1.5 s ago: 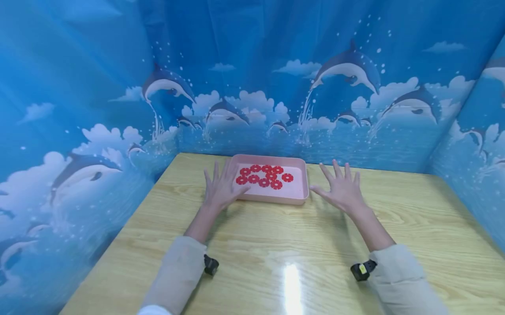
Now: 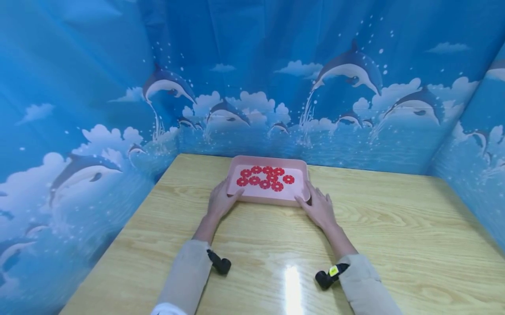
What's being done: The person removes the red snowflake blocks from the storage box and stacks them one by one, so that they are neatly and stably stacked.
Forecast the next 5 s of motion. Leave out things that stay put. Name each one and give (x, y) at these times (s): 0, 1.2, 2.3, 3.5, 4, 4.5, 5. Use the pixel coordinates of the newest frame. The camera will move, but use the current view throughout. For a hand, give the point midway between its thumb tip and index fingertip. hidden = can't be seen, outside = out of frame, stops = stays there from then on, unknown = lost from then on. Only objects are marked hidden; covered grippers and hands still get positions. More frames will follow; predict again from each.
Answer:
pink plastic tray: (268, 181) (275, 193) (284, 210) (289, 221) stops
red snowflake block: (289, 179) (296, 192) (305, 205) (312, 218) stops
red snowflake block: (277, 186) (284, 199) (292, 214) (298, 228) stops
red snowflake block: (279, 171) (286, 183) (293, 196) (299, 206) stops
left hand: (235, 182) (240, 194) (245, 209) (248, 222) (240, 206) stops

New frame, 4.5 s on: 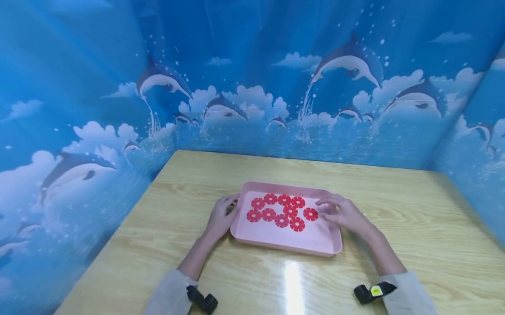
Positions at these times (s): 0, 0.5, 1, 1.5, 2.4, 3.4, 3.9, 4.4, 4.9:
red snowflake block: (310, 214) (310, 214) (310, 214) (308, 216) (306, 216) (310, 207) (326, 204) (350, 206) (354, 211)
right hand: (318, 211) (315, 214) (313, 215) (314, 215) (312, 216) (317, 211) (335, 206) (358, 210) (361, 215)

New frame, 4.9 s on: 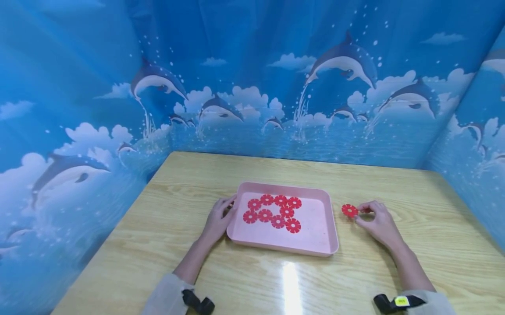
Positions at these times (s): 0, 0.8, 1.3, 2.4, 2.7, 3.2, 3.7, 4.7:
right hand: (357, 214) (356, 217) (357, 217) (302, 218) (298, 223) stops

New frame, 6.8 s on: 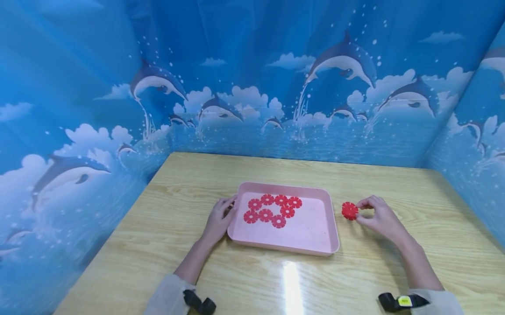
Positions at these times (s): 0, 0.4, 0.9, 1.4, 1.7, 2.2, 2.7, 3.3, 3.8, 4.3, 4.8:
right hand: (357, 213) (359, 215) (359, 215) (358, 215) (358, 215) (357, 215) (357, 215) (357, 215) (357, 215) (349, 208) (316, 202)

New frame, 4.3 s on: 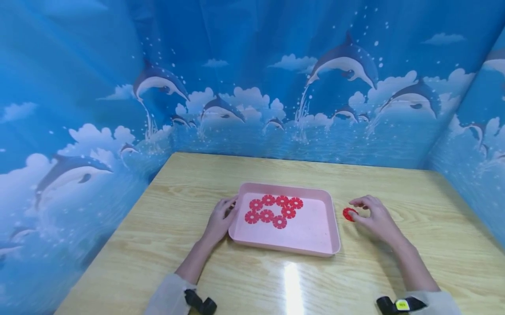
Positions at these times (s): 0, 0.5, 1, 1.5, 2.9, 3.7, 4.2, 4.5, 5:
red snowflake block: (296, 203) (296, 203) (296, 203) (295, 203) (295, 204) (295, 204) (297, 203) (298, 203) (307, 201)
right hand: (350, 209) (317, 203) (300, 201) (299, 203) (299, 204) (300, 204) (302, 204) (303, 205) (315, 203)

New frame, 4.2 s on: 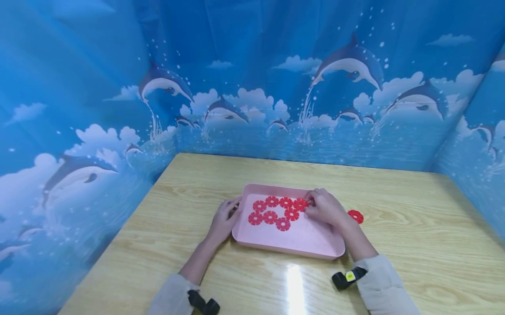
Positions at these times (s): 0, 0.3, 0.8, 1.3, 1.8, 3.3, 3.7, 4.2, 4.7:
red snowflake block: (301, 205) (302, 205) (311, 203) (326, 203) (343, 204) (355, 214) stops
right hand: (305, 206) (307, 206) (319, 205) (334, 206) (351, 208) (364, 217) stops

